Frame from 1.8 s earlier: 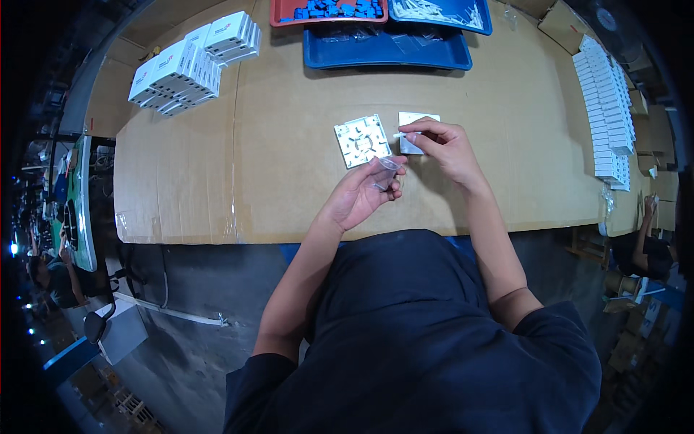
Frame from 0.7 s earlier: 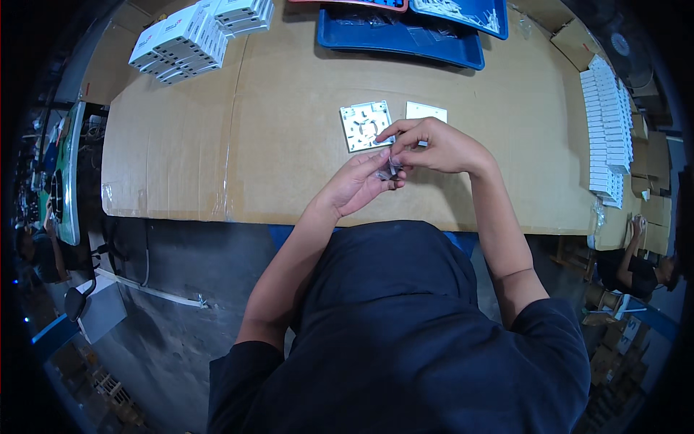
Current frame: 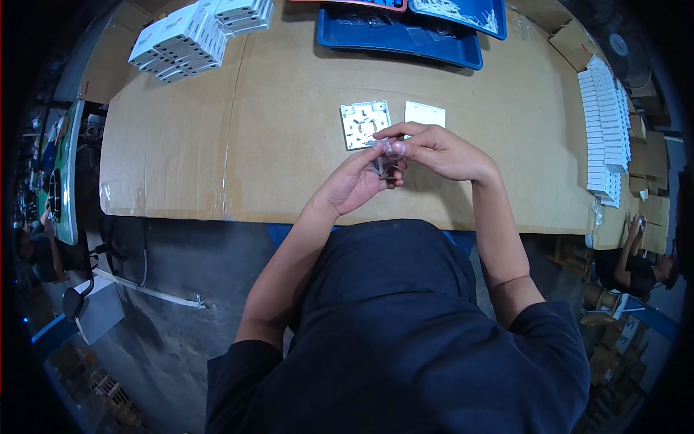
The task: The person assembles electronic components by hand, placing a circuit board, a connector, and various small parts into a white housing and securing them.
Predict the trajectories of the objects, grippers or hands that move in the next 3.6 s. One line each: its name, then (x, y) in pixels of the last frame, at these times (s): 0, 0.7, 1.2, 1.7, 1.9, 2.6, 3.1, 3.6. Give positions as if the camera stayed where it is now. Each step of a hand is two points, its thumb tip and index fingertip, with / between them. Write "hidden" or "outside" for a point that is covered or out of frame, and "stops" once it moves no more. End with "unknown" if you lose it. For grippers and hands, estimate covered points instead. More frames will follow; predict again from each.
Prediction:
right hand: (396, 148)/(386, 158) (384, 151)/(379, 160) (383, 152)/(377, 161) (380, 154)/(377, 163) (382, 158)/(377, 162) (461, 46)/(460, 50) (483, 24)/(483, 22) (476, 20)/(478, 18)

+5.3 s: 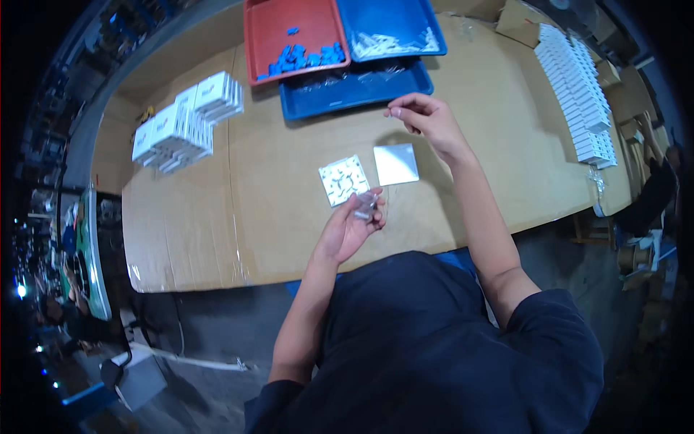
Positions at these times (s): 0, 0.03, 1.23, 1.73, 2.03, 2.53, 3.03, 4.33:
left hand: (349, 194)/(376, 191) (349, 194)/(376, 191) (354, 195)/(376, 195) (351, 193)/(376, 194) (351, 194)/(376, 193) (361, 204)/(382, 197) (354, 190)/(385, 197) (356, 191)/(376, 187)
right hand: (397, 105)/(392, 101) (393, 118)/(389, 113) (371, 197)/(368, 197) (377, 207)/(374, 205) (377, 204)/(380, 197) (384, 191)/(389, 186) (382, 202)/(384, 196) (361, 199)/(358, 199)

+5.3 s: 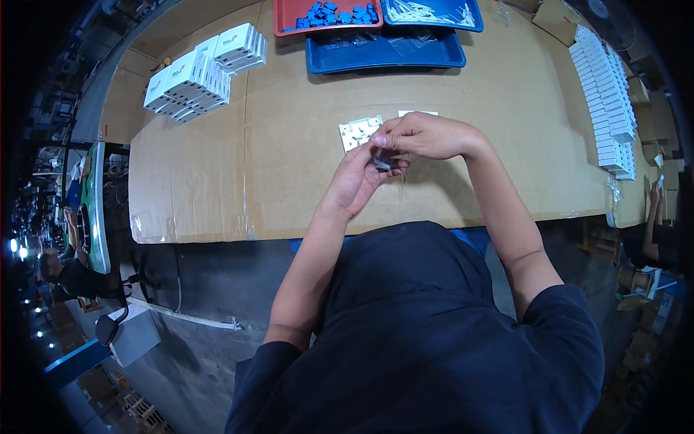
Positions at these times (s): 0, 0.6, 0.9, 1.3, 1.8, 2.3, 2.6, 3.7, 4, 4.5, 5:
small clear plastic bag: (382, 158) (381, 160) (380, 171) (377, 166) (379, 166) (379, 165) (380, 165) (389, 167) (389, 166) (387, 167) (388, 171)
white wall plug: (382, 165) (377, 172) (378, 180) (377, 176) (380, 176) (379, 175) (379, 175) (384, 175) (384, 175) hidden hidden
white wall plug: hidden hidden hidden hidden (439, 19) outside outside (396, 147) (390, 158) hidden hidden
left hand: (371, 137)/(394, 138) (366, 146)/(391, 148) (364, 154)/(393, 155) (361, 151)/(388, 150) (364, 150)/(393, 150) (365, 150)/(395, 149) (364, 151)/(393, 149) (374, 150)/(400, 153) stops
right hand: (379, 139)/(378, 149) (388, 133)/(381, 140) (429, 47)/(424, 44) (436, 18)/(426, 12) (439, 19)/(439, 15) outside outside (403, 143)/(400, 139) (398, 152)/(394, 147) (393, 156)/(386, 160) (387, 153)/(383, 160)

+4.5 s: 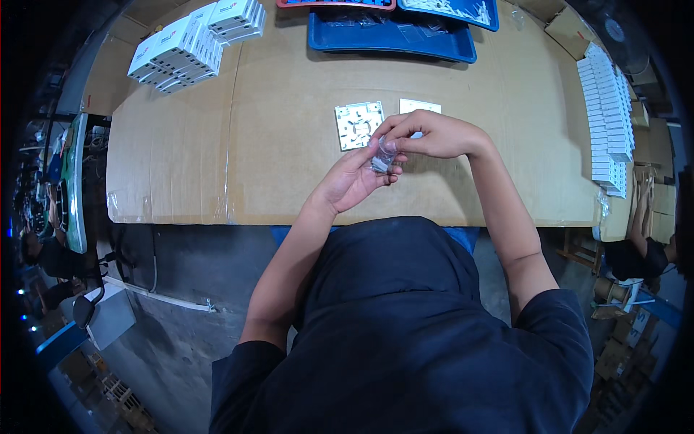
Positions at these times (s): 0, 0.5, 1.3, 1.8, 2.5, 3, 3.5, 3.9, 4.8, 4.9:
small clear plastic bag: (383, 157) (383, 162) (381, 161) (377, 165) (376, 160) (379, 182) (375, 138) (371, 143) (382, 155) (380, 157)
metal screw: hidden hidden hidden hidden hidden outside (450, 54) (416, 114) (383, 136) hidden
left hand: (370, 139)/(395, 144) (373, 140)/(397, 146) (375, 140)/(395, 144) (367, 146)/(396, 154) (367, 144)/(393, 149) (374, 167)/(397, 170) (360, 124)/(388, 126) (352, 127)/(383, 128) (371, 138)/(392, 141) (371, 137)/(392, 142)
right hand: (391, 147)/(383, 150) (385, 143)/(379, 150) (383, 145)/(377, 156) (417, 80)/(413, 83) (468, 13)/(463, 10) outside (476, 60)/(476, 54) (432, 117)/(432, 112) (392, 143)/(389, 141) (391, 147)/(389, 145)

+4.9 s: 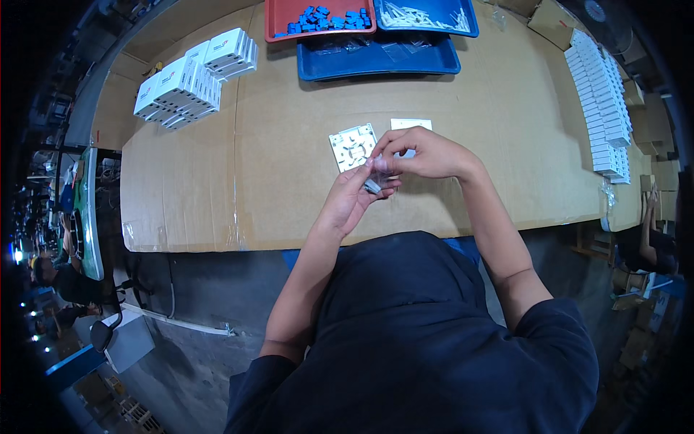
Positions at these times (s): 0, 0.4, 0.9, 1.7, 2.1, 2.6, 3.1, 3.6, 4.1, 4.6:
small clear plastic bag: (376, 177) (383, 173) (380, 166) (373, 167) (371, 167) (374, 172) (374, 175) (369, 164) stops
left hand: (365, 159)/(387, 161) (376, 164)/(391, 166) (369, 163)/(372, 155) (358, 159)/(359, 153) (357, 161)/(357, 156) (367, 166)/(365, 159) (364, 169)/(366, 166) (351, 164)/(361, 155) (351, 164)/(352, 157) (357, 174)/(354, 163)
right hand: (384, 167)/(383, 165) (396, 168)/(397, 161) (384, 159)/(380, 140) (383, 154)/(380, 150) (379, 157)/(376, 152) (377, 162)/(375, 157) (381, 167)/(379, 165) (385, 159)/(377, 156) (391, 162)/(380, 142) (379, 169)/(371, 151)

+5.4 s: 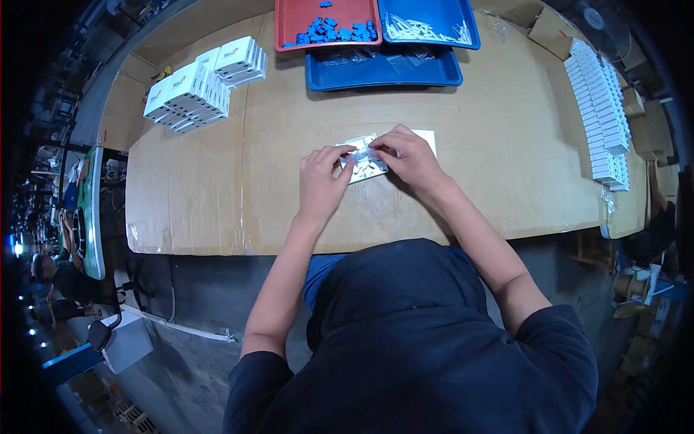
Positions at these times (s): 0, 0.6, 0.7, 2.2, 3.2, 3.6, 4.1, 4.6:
blue connector: hidden hidden hidden (368, 18) (376, 83) (367, 126) (352, 148) (352, 147)
left hand: (354, 163)/(351, 155) (362, 185)/(362, 170) (363, 185)/(363, 170) (363, 187)/(348, 146) (363, 189)/(347, 147) (363, 185)/(344, 143) stops
right hand: (377, 154)/(375, 146) (383, 170)/(382, 163) (384, 171)/(382, 165) (369, 22)/(367, 17) (393, 85)/(377, 70) (367, 139)/(362, 119) (360, 159)/(358, 147) (360, 158)/(357, 147)

